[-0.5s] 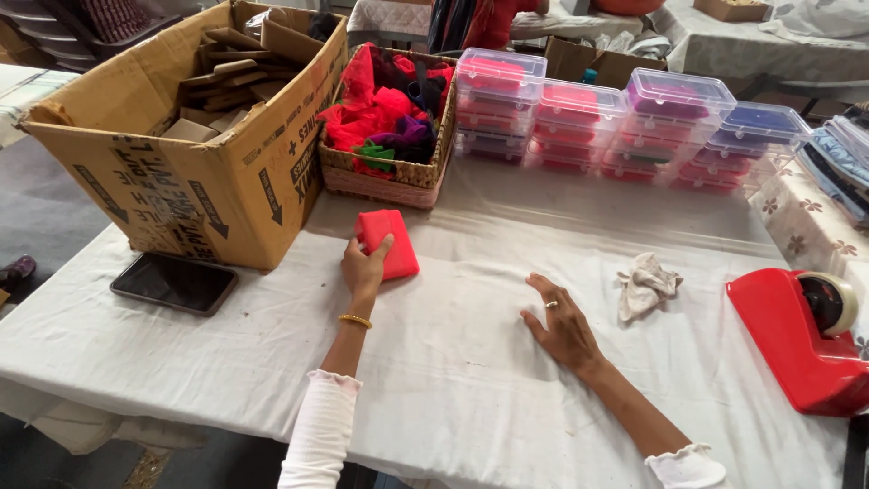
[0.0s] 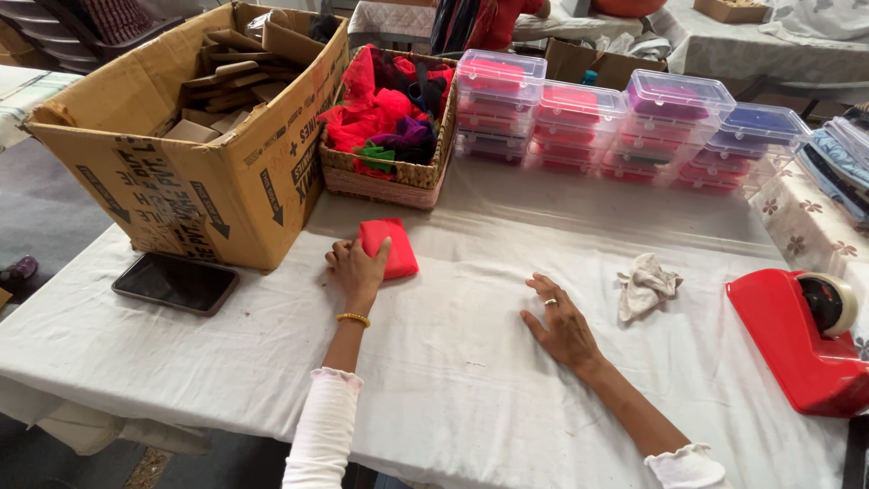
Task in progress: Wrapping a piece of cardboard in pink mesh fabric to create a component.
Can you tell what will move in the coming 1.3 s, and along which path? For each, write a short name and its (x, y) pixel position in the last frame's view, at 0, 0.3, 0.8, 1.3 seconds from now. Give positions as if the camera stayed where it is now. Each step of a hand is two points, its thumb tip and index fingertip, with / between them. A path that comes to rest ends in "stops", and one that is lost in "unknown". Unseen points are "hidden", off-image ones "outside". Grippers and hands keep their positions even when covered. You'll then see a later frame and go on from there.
left hand: (393, 244)/(365, 244) (385, 234)/(342, 223) (435, 264)/(397, 219) (430, 265)/(396, 224)

